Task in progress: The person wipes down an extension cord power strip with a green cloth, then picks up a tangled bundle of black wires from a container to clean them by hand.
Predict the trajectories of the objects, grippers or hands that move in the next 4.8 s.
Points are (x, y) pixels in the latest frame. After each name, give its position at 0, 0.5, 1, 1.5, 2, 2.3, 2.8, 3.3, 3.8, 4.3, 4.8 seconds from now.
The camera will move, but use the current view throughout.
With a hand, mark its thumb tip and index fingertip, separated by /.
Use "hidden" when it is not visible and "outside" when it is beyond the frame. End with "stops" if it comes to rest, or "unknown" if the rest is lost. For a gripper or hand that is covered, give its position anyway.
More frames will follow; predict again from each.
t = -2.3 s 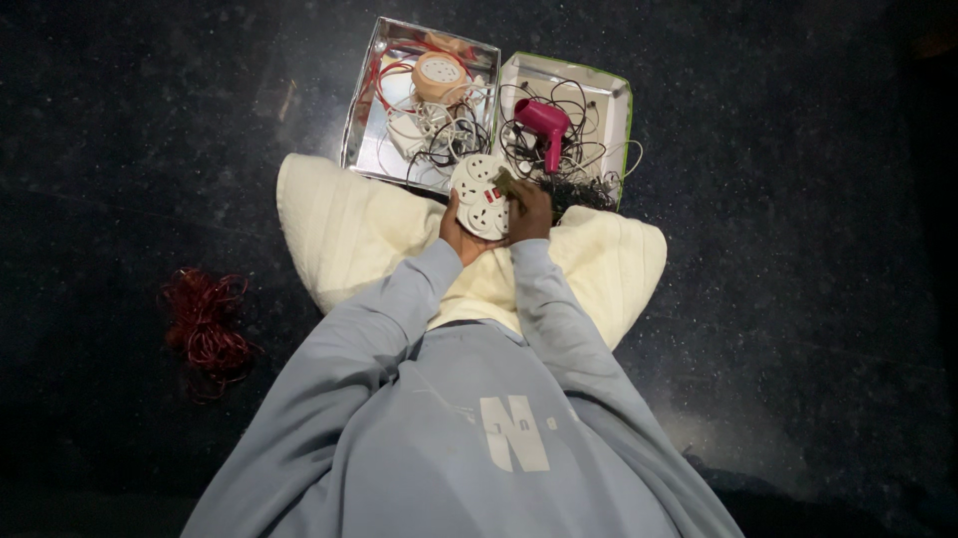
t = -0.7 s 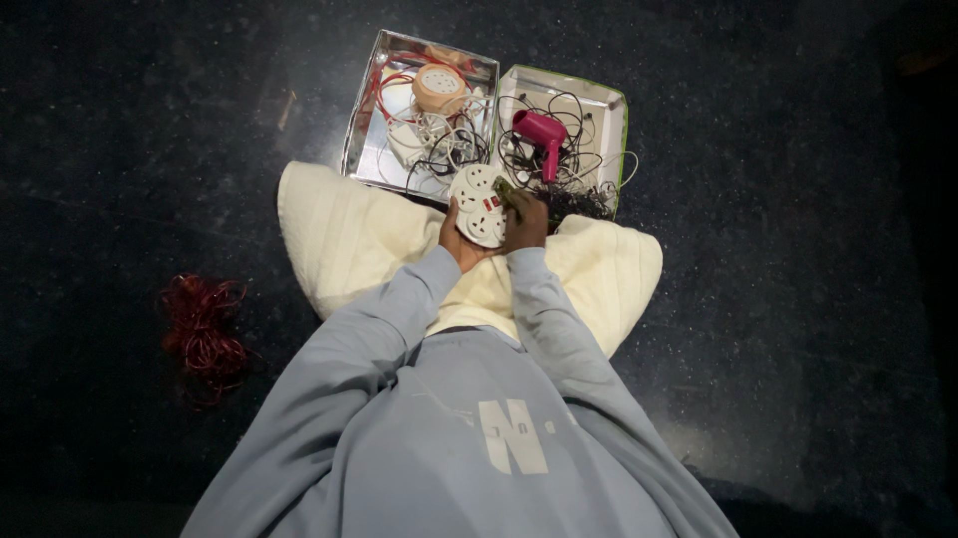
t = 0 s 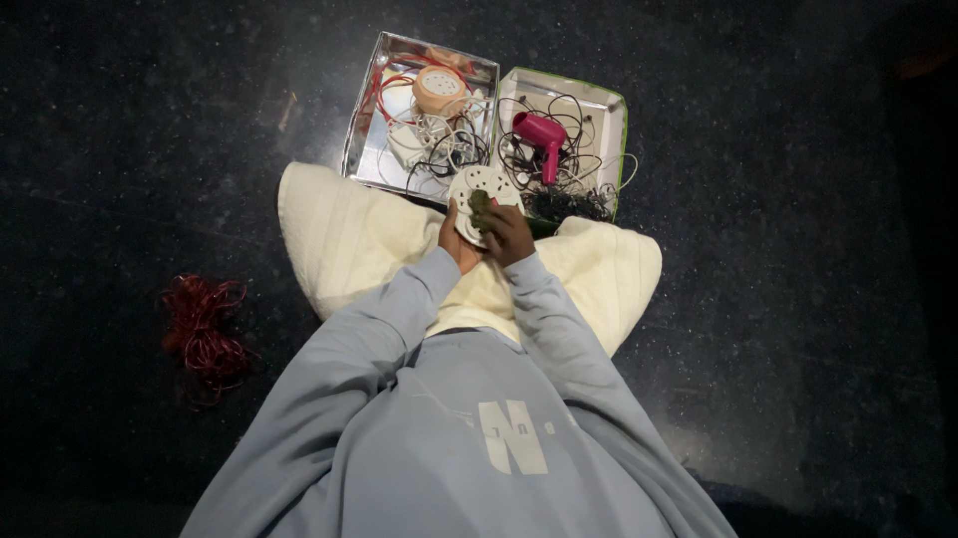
green cloth: (479, 205) (473, 209) (507, 194) (474, 206) (471, 214) (490, 204) (507, 196) (478, 214) (488, 204) (509, 198) (478, 218)
right hand: (487, 232)/(480, 217) (489, 232)/(481, 215) (512, 212)/(513, 194) (482, 236)/(474, 221) (481, 240)/(477, 221) (498, 223)/(496, 207) (512, 214)/(511, 200) (490, 235)/(485, 219) (497, 221)/(497, 206) (516, 213)/(518, 198) (485, 237)/(483, 218)

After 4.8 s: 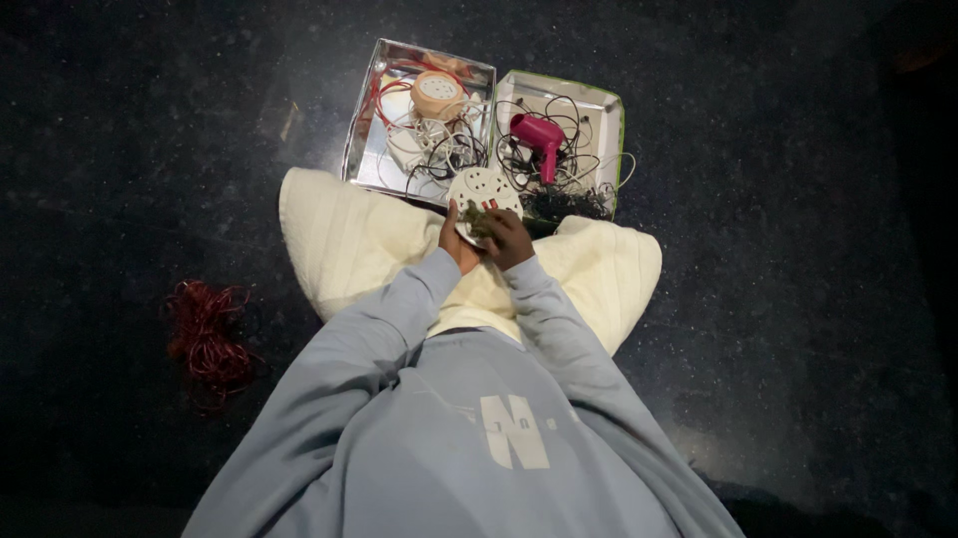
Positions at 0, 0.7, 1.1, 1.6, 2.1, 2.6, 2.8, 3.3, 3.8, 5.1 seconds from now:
green cloth: (477, 220) (500, 202) (501, 202) (482, 212) (474, 217) (496, 202) (500, 199) (489, 212) (477, 218) (481, 226)
right hand: (485, 239)/(483, 219) (505, 220)/(505, 203) (506, 219)/(506, 205) (491, 232)/(486, 216) (492, 238)/(485, 212) (508, 218)/(509, 202) (513, 217)/(512, 199) (501, 227)/(500, 216) (492, 235)/(488, 221) (499, 234)/(496, 224)

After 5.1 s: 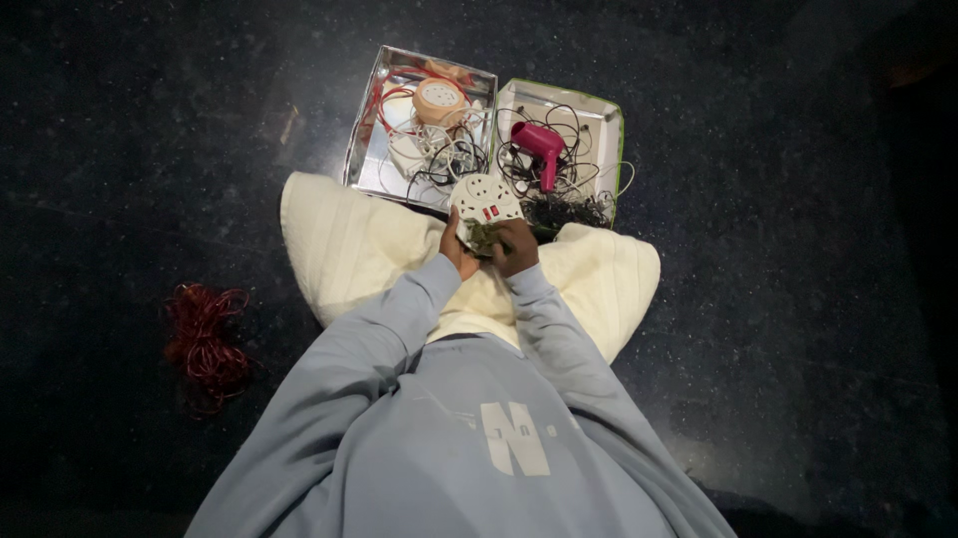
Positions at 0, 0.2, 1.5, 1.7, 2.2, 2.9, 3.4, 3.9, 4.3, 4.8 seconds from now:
green cloth: (481, 236) (474, 234) (488, 236) (477, 230) (500, 227) (491, 231) (487, 235) (503, 215) (489, 229) (481, 230)
right hand: (498, 244)/(495, 234) (492, 248)/(485, 230) (501, 238)/(500, 230) (492, 243)/(488, 232) (511, 229)/(510, 225) (504, 234)/(503, 227) (501, 237)/(499, 227) (515, 229)/(511, 214) (504, 236)/(498, 229) (494, 240)/(491, 233)

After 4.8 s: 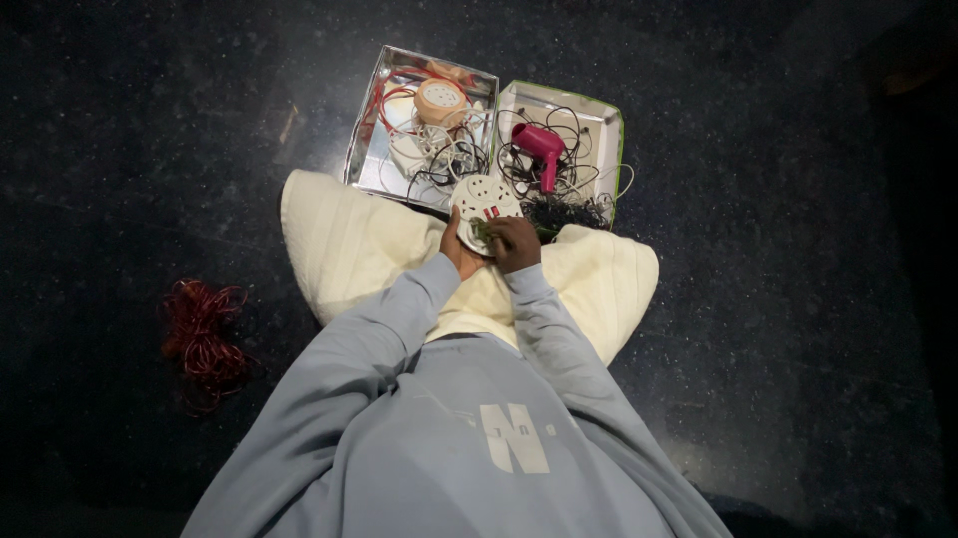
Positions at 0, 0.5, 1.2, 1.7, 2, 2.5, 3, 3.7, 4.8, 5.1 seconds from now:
right hand: (495, 240)/(492, 233) (511, 229)/(507, 220) (497, 242)/(491, 234) (494, 242)/(489, 233) (503, 237)/(502, 229) (510, 232)/(508, 223) (501, 236)/(496, 228) (504, 232)/(502, 225) (500, 237)/(495, 228) (497, 240)/(491, 228)

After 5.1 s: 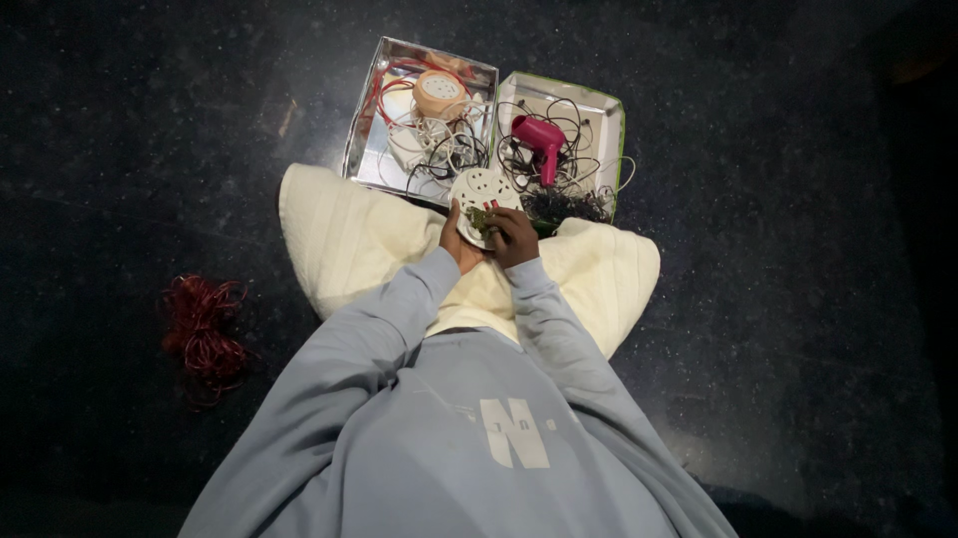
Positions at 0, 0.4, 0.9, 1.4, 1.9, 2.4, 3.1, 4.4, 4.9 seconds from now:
round white power strip: (485, 208) (484, 208) (484, 209) (482, 209) (483, 208) (484, 206) (485, 211) (453, 158) (451, 161)
green cloth: (477, 218) (478, 220) (491, 216) (500, 210) (495, 212) (472, 219) (498, 181) (536, 206) (524, 213)
right hand: (496, 233)/(490, 220) (497, 234)/(490, 221) (503, 226)/(500, 214) (509, 223)/(508, 210) (506, 222)/(505, 212) (485, 238)/(480, 217) (500, 196)/(494, 176) (541, 202)/(545, 192) (521, 197)/(517, 185)

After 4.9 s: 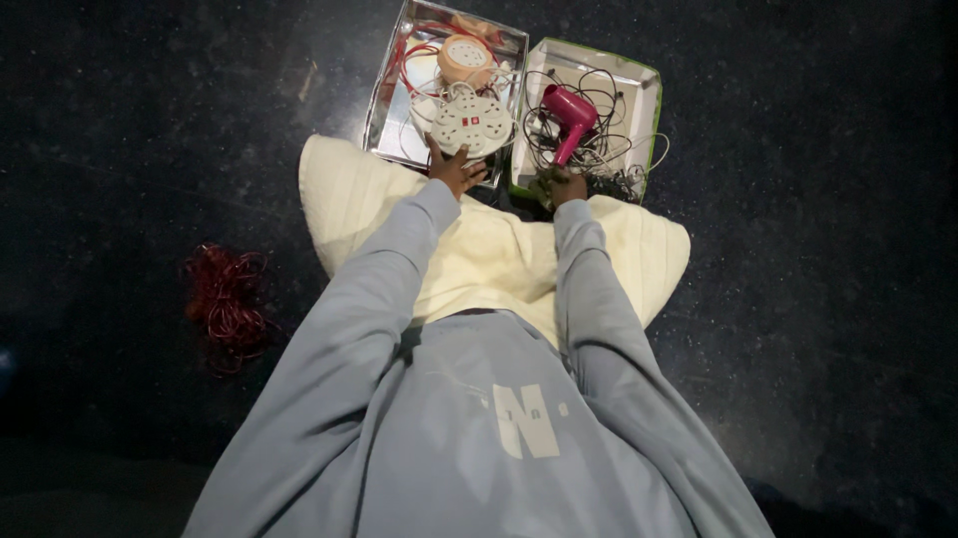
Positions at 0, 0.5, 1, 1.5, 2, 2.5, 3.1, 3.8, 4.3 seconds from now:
green cloth: (545, 184) (535, 179) (530, 182) (525, 186) (560, 181) (559, 181) (525, 195) hidden hidden
pink hair dryer: (572, 114) (564, 125) (541, 164) (508, 46) (413, 99) (413, 89) stops
tangled black wires: (576, 142) (576, 142) (576, 142) (576, 142) (576, 142) (576, 142) (576, 142) (576, 142) outside
left hand: (466, 149)/(431, 137) (506, 157)/(507, 143) (543, 176)/(525, 167) (499, 95)/(498, 83) (457, 134)/(436, 98) (508, 208)/(508, 198) (494, 175)/(491, 172) (499, 183)/(493, 166) (496, 188)/(492, 180)
right hand: (542, 168)/(538, 155) (552, 176)/(544, 144) (508, 214)/(502, 183) (534, 193)/(524, 171) (573, 181)/(570, 164) (572, 187)/(570, 170) (525, 188)/(524, 177) (536, 146)/(540, 144) (536, 135)/(543, 128)

